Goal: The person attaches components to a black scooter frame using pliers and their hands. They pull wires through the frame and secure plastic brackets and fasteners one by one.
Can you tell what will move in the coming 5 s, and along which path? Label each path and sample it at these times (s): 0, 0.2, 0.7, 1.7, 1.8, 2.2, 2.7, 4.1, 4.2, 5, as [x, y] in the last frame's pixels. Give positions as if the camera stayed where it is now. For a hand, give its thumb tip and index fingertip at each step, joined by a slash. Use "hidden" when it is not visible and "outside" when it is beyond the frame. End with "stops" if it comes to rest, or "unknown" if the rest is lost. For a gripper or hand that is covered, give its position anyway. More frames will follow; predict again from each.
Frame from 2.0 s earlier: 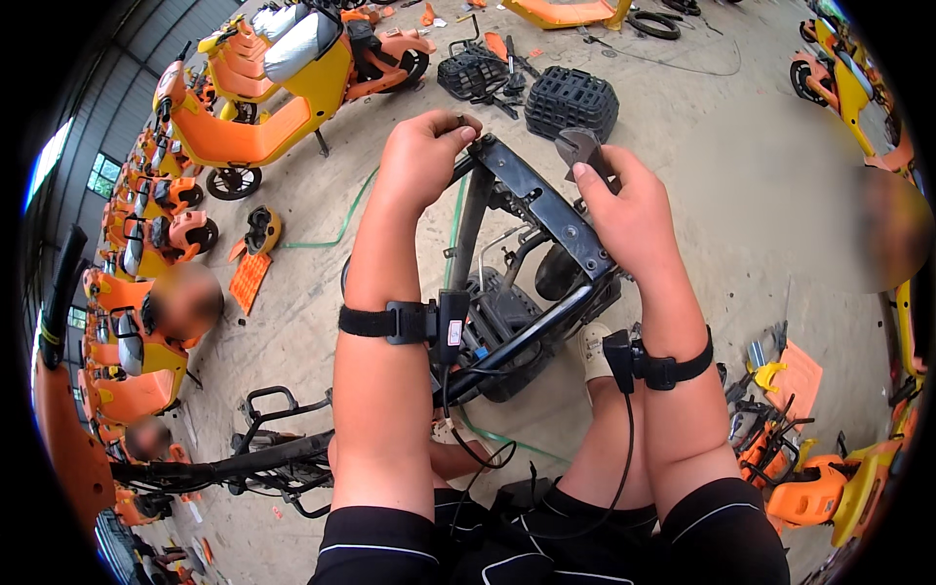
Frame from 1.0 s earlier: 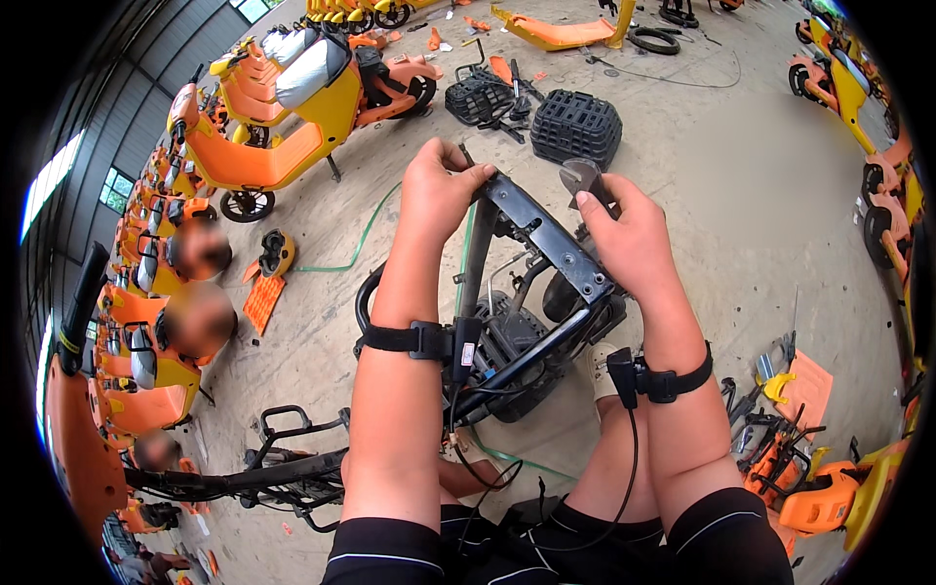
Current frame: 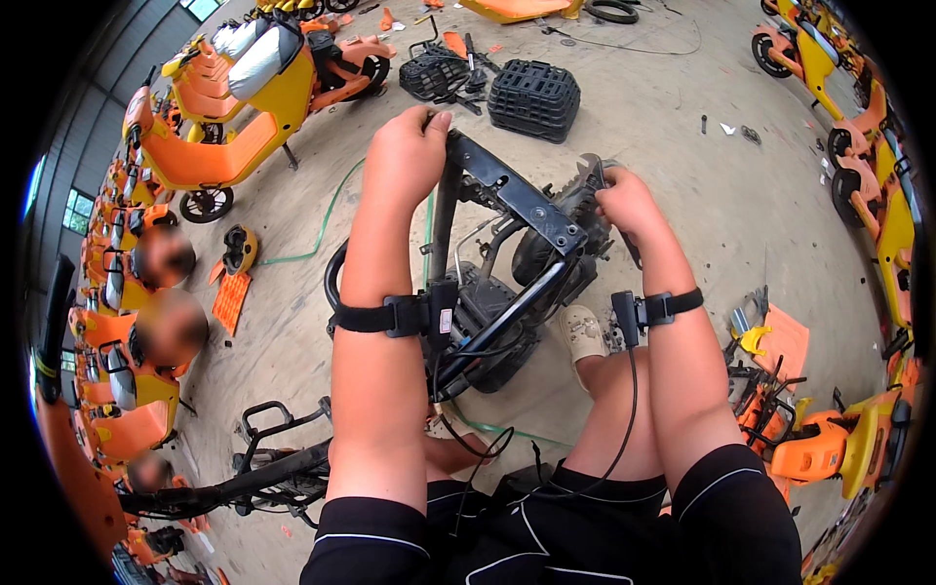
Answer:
right hand: [597, 191]/[594, 184] [595, 178]/[591, 176] [592, 185]/[593, 188] [596, 201]/[591, 209] [596, 200]/[592, 211] [597, 133]/[606, 127] [425, 106]/[452, 101] [430, 109]/[447, 103] stops

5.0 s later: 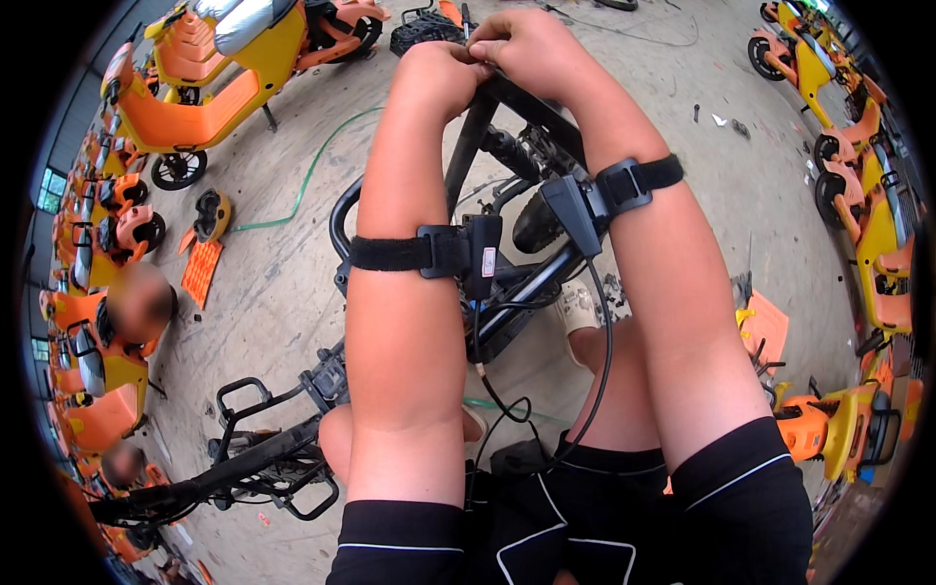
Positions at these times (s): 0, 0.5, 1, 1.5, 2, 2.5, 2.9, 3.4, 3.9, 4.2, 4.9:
left hand: [492, 70]/[478, 66] [479, 76]/[473, 65] [484, 84]/[475, 74] [482, 93]/[472, 75] [490, 93]/[478, 72] [486, 90]/[478, 72] [486, 88]/[476, 68] [488, 89]/[477, 68] stops

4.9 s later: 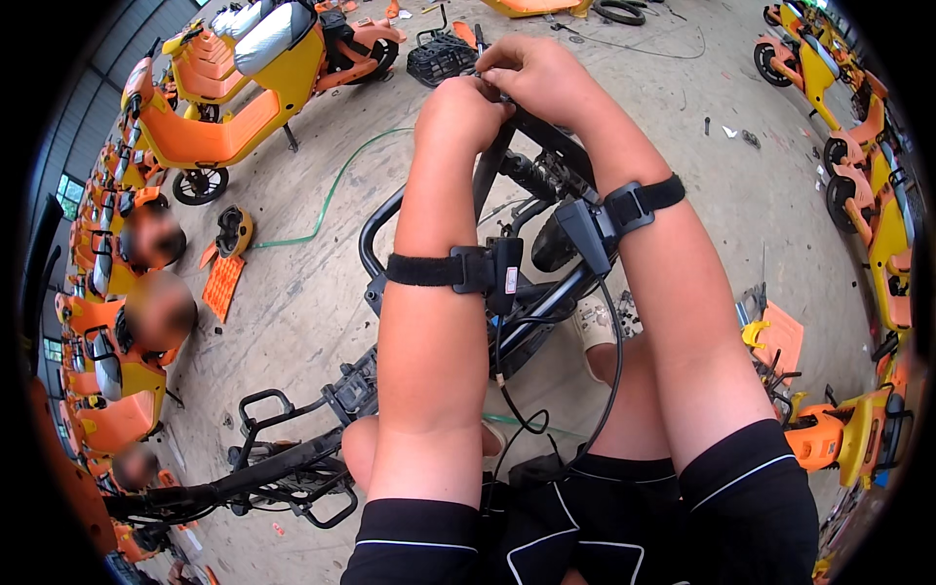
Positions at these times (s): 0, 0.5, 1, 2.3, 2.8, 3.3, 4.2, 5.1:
right hand: [488, 75]/[483, 66] [490, 73]/[482, 64] [507, 65]/[510, 56] unknown

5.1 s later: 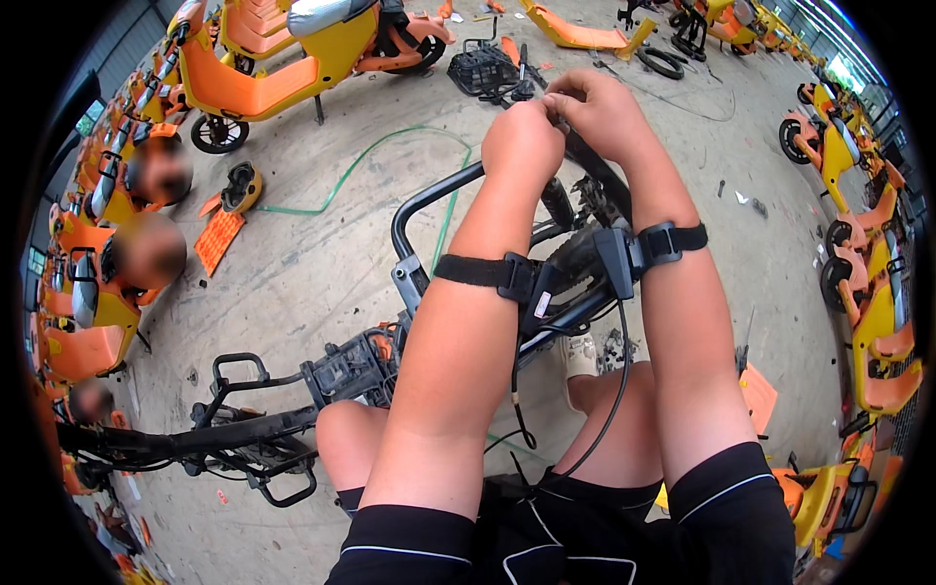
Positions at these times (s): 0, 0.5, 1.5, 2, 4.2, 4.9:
left hand: [567, 132]/[549, 127] [568, 131]/[549, 127] [535, 100]/[525, 113] [538, 90]/[528, 120] [575, 104]/[583, 117] [572, 108]/[578, 118]
right hand: [554, 101]/[551, 92] [556, 100]/[547, 85] [566, 95]/[571, 90] [558, 100]/[567, 94] unknown

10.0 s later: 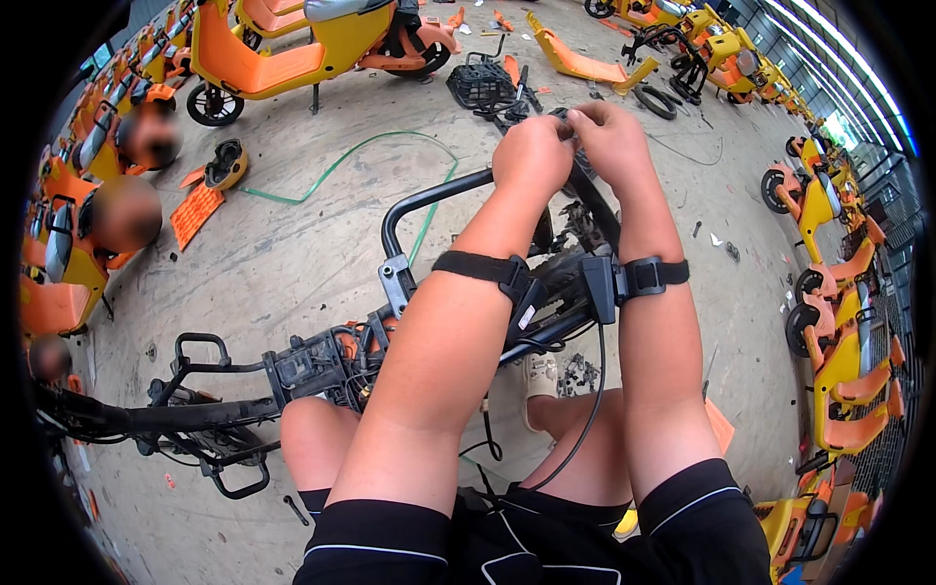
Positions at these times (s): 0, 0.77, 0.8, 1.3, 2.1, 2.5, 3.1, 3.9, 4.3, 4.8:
small black bracket: [566, 126] [566, 126] [566, 125] [564, 126] [566, 125] [567, 124] [568, 125] [674, 161] [734, 191] [636, 233]
metal bolt: hidden hidden hidden hidden hidden hidden hidden hidden [544, 105] [567, 70]
left hand: [575, 144]/[565, 139] [575, 144]/[561, 139] [575, 144]/[560, 139] [574, 144]/[562, 139] [573, 144]/[565, 140] [572, 143]/[564, 140] [573, 146]/[561, 145] [573, 140]/[555, 140] [554, 118]/[534, 130] [576, 81]/[550, 88]
right hand: [567, 115]/[574, 118] [567, 115]/[575, 119] [567, 114]/[575, 119] [568, 112]/[575, 115] [567, 115]/[574, 118] [567, 117]/[575, 117] [569, 115]/[575, 115] [602, 85]/[602, 78] [755, 174]/[746, 160] [647, 231]/[641, 227]

